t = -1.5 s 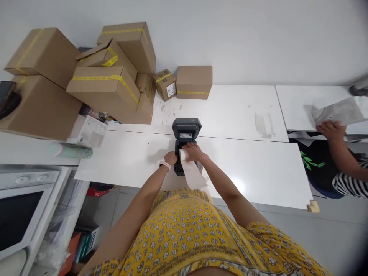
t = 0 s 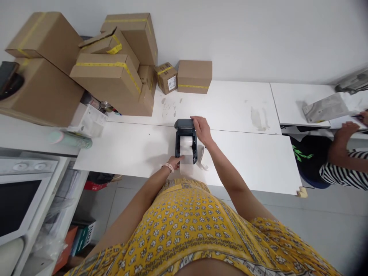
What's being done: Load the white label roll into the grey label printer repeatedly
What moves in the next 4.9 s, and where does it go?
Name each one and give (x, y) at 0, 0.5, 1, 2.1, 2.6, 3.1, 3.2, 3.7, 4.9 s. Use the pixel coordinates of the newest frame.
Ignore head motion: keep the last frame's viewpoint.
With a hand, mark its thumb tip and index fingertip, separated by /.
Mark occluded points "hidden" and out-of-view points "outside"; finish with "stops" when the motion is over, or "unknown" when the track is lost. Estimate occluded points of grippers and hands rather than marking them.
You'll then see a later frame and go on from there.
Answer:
left hand: (185, 156)/(181, 160) (185, 171)/(179, 166) (185, 156)/(180, 153) (184, 156)/(181, 155) (190, 170)/(184, 171) (188, 172)/(184, 172) (188, 173)/(183, 173) (172, 154)/(173, 152) (177, 147)/(175, 146)
right hand: (195, 121)/(189, 117) (190, 163)/(187, 154) (191, 156)/(195, 146) (185, 148)/(198, 144) (185, 151)/(198, 142) (184, 152)/(197, 142) (184, 152)/(197, 142) (186, 153)/(198, 145) (186, 146)/(182, 137)

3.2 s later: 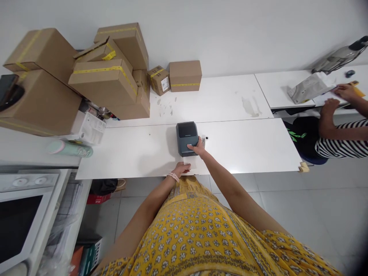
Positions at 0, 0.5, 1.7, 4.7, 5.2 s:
grey label printer: (187, 139) (188, 139) (186, 129) hidden (188, 126)
wide white label roll: hidden hidden (184, 135) (202, 127) (202, 127)
narrow white label roll: (205, 140) (205, 140) (205, 140) (186, 141) (186, 141)
left hand: (193, 165)/(189, 166) (175, 149)/(176, 147) (179, 142)/(176, 142) unknown
right hand: (187, 145)/(198, 135) (189, 144)/(199, 137) (187, 139)/(182, 132) (186, 142)/(184, 141) (186, 141)/(184, 140)

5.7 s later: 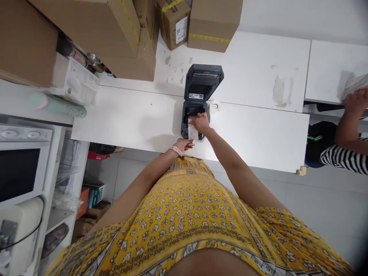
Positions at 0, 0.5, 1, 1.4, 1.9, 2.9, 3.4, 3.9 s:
grey label printer: (197, 105) (197, 105) (196, 106) (195, 118) stops
left hand: (196, 139)/(192, 142) (193, 142)/(188, 145) (193, 143)/(189, 145) (195, 145)/(189, 146) (188, 127)/(184, 128) (195, 140)/(194, 139) (177, 140)/(177, 137) (183, 119)/(186, 121)
right hand: (192, 121)/(190, 119) (194, 121)/(189, 118) (214, 63)/(204, 65) (198, 133)/(195, 124) (199, 126)/(207, 118) (198, 127)/(207, 119) unknown

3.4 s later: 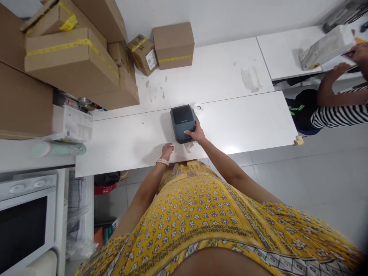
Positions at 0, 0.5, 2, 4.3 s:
left hand: (175, 149)/(174, 146) (174, 127)/(178, 128) unknown

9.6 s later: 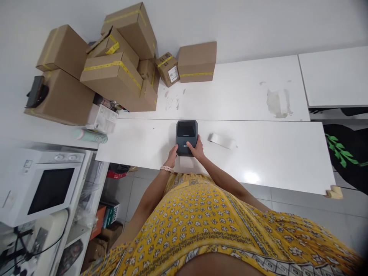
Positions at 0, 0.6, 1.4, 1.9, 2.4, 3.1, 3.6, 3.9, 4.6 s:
grey label printer: (187, 138) (187, 126) (188, 134) (188, 130) stops
wide white label roll: (187, 134) (187, 134) (184, 136) (187, 135) (194, 133) (205, 129) stops
narrow white label roll: (216, 138) (216, 138) (216, 138) (216, 138) (216, 138) (216, 138) (216, 138) (215, 137) (230, 133)
left hand: (177, 146)/(180, 145) (175, 131)/(175, 129) (179, 140)/(178, 141) stops
right hand: (187, 143)/(197, 136) (194, 111)/(199, 102) (179, 139)/(179, 131) (182, 131)/(182, 130) unknown

